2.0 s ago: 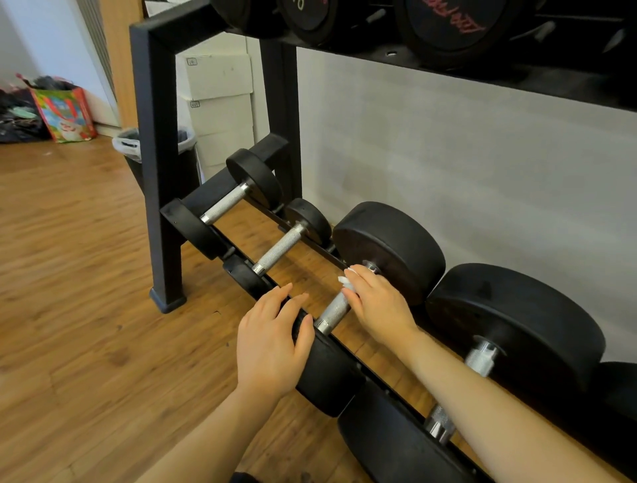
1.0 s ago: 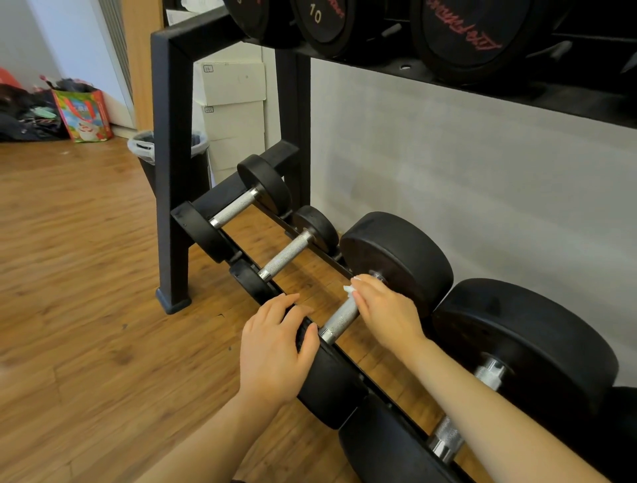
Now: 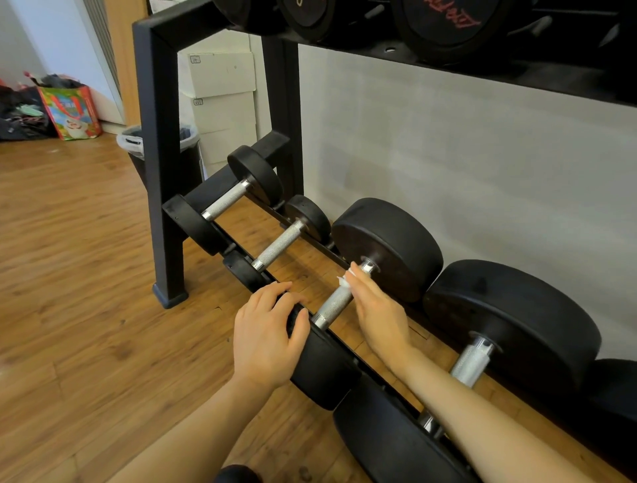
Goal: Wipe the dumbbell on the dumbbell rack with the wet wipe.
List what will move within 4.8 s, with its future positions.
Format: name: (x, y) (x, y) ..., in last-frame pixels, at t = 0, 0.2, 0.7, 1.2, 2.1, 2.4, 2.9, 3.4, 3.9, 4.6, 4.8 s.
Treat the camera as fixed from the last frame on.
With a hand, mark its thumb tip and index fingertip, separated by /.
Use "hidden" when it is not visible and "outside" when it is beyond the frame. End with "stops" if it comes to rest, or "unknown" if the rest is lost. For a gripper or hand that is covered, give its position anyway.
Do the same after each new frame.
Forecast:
small white wet wipe: (344, 281) (355, 274) (356, 268) (358, 268) (353, 276) (354, 277) (355, 278) (360, 275) (352, 280) (345, 290) (345, 289)
left hand: (301, 307)/(304, 301) (302, 307)/(304, 300) (302, 307)/(305, 299) (301, 307)/(305, 299) (302, 306)/(303, 301) (301, 307)/(303, 302) (302, 307)/(305, 301) (302, 307)/(304, 299) (301, 308)/(303, 299) (301, 308)/(299, 289) (302, 310)/(297, 287)
right hand: (352, 300)/(349, 271) (363, 296)/(360, 269) (366, 292)/(365, 270) (356, 300)/(363, 273) (343, 305)/(357, 275) (368, 299)/(365, 274) (363, 290)/(363, 279) (366, 292)/(367, 276) (360, 295)/(358, 282) (355, 296)/(352, 287) (353, 297)/(350, 288)

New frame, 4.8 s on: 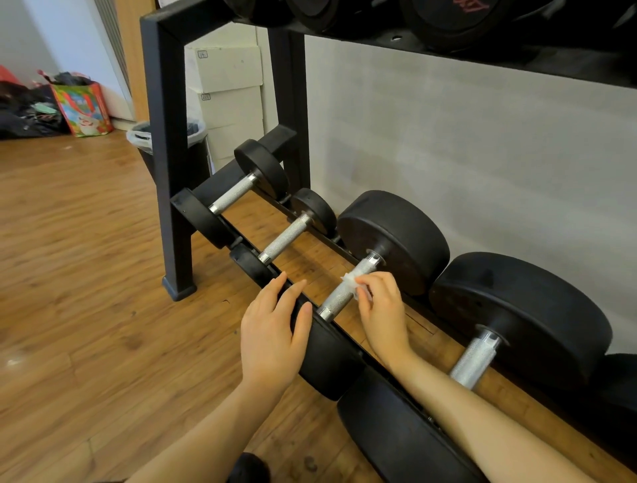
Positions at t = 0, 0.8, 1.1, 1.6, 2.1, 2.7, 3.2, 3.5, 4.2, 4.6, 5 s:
small white wet wipe: (350, 282) (345, 288) (345, 282) (342, 282) (339, 284) (334, 284) (322, 302) (321, 301) (327, 293) (330, 293) (330, 298)
left hand: (307, 301)/(302, 279) (304, 304)/(301, 286) (303, 304)/(302, 286) (304, 304)/(302, 287) (303, 306)/(303, 289) (303, 308)/(303, 288) (302, 308)/(302, 284) stops
right hand: (358, 290)/(355, 281) (354, 295)/(349, 286) (351, 294)/(349, 282) (347, 299)/(342, 283) (353, 307)/(343, 281) (346, 288)/(338, 275) (328, 301)/(320, 292) (328, 297)/(325, 295) (333, 300)/(330, 292) (337, 307)/(331, 293) (339, 312)/(330, 295)

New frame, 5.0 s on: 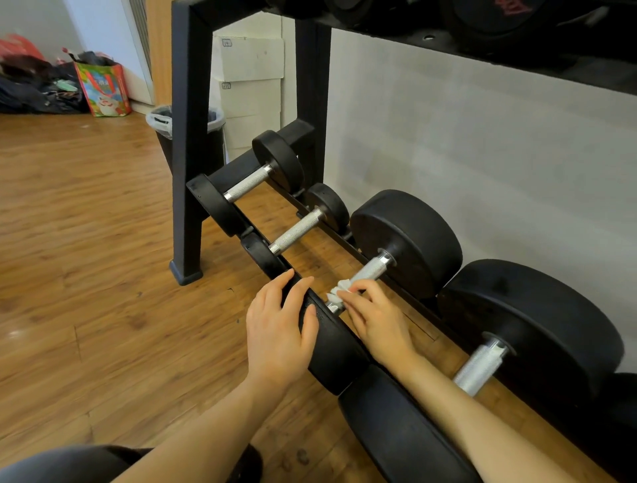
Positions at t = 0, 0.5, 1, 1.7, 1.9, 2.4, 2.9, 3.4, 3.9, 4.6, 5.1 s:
small white wet wipe: (338, 293) (341, 290) (337, 293) (345, 289) (348, 288) (358, 289) (351, 297) (347, 302) (337, 310) (338, 300) (329, 301)
right hand: (346, 308)/(338, 290) (350, 305)/(346, 289) (348, 311)/(344, 289) (354, 298)/(352, 287) (356, 297)/(354, 288) (362, 294)/(359, 283) (356, 301)/(353, 288) (351, 306)/(347, 294) (342, 313)/(338, 299) (345, 306)/(341, 293) (337, 303)/(331, 292)

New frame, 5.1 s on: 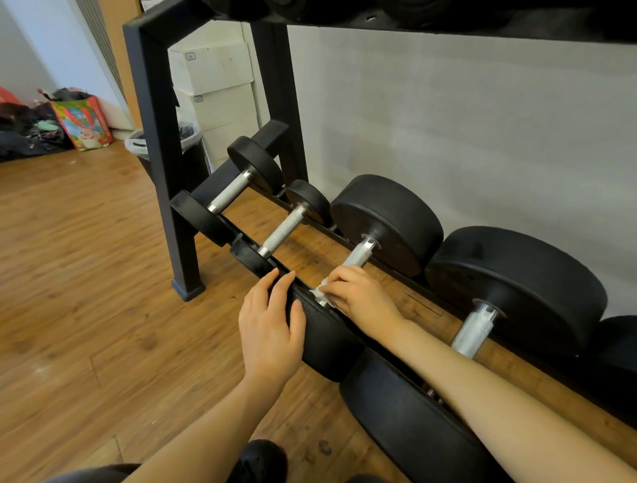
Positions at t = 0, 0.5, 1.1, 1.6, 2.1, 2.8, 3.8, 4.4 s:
small white wet wipe: (320, 294) (319, 285) (317, 292) (325, 284) (321, 296) (333, 295) (283, 225) (290, 226)
left hand: (295, 298)/(291, 272) (294, 298)/(291, 271) (295, 298)/(292, 272) (294, 299)/(291, 271) (295, 299)/(291, 272) (294, 299)/(291, 273) (222, 222)/(220, 203) (219, 216)/(216, 206)
right hand: (328, 294)/(321, 285) (325, 286)/(319, 280) (327, 297)/(320, 290) (327, 296)/(330, 292) (328, 305)/(326, 300) (341, 299)/(334, 290) (287, 222)/(285, 217) (293, 225)/(290, 221)

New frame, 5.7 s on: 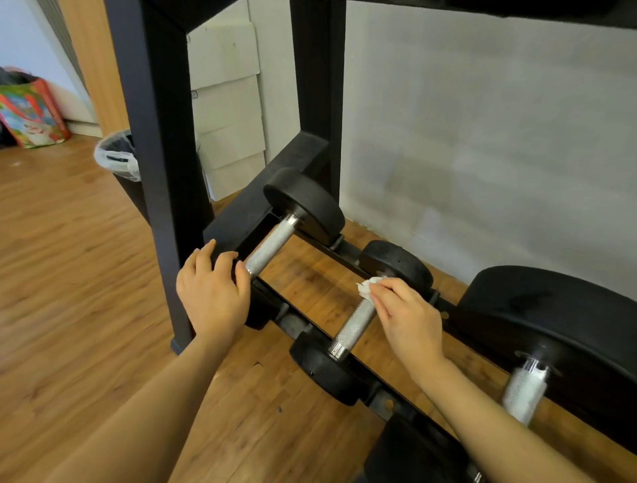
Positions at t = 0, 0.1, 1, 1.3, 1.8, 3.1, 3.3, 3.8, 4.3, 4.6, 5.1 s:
small white wet wipe: (367, 289) (370, 286) (363, 290) (366, 288) (356, 297) (356, 292) (358, 294) (354, 301) (370, 285) (371, 287) (375, 285)
left hand: (237, 262)/(233, 256) (235, 262)/(233, 256) (235, 284)/(218, 257) stops
right hand: (374, 304)/(375, 287) (377, 300)/(378, 282) (374, 309)/(373, 285) (375, 307)/(375, 284) (370, 323)/(363, 292) (365, 296)/(359, 282) (367, 299)/(356, 278) (368, 313)/(355, 287) (382, 304)/(382, 284) (386, 309)/(384, 289) (387, 309)/(385, 292)

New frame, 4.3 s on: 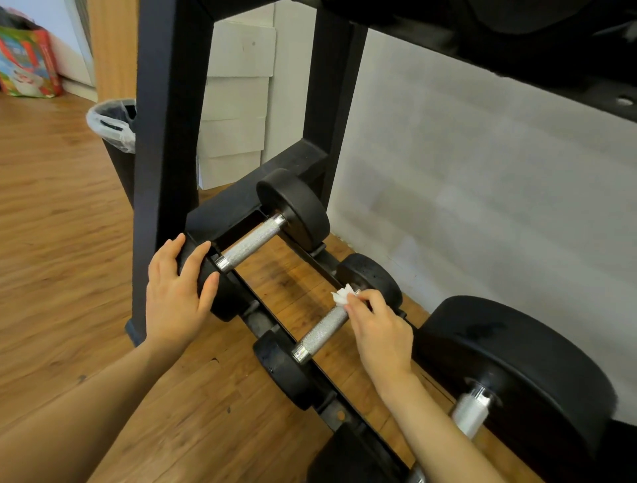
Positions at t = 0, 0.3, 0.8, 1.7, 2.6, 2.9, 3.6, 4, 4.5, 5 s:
small white wet wipe: (342, 296) (344, 298) (347, 296) (349, 300) (338, 316) (333, 314) (338, 316) (335, 319) (324, 317) (313, 323)
right hand: (351, 316)/(355, 296) (354, 321)/(355, 301) (355, 322)/(356, 305) (351, 320)/(353, 311) (342, 325)/(342, 318) (337, 326)/(336, 313) (340, 322)/(338, 309) (339, 327)/(335, 313) (330, 336)/(326, 318) (322, 337)/(316, 321)

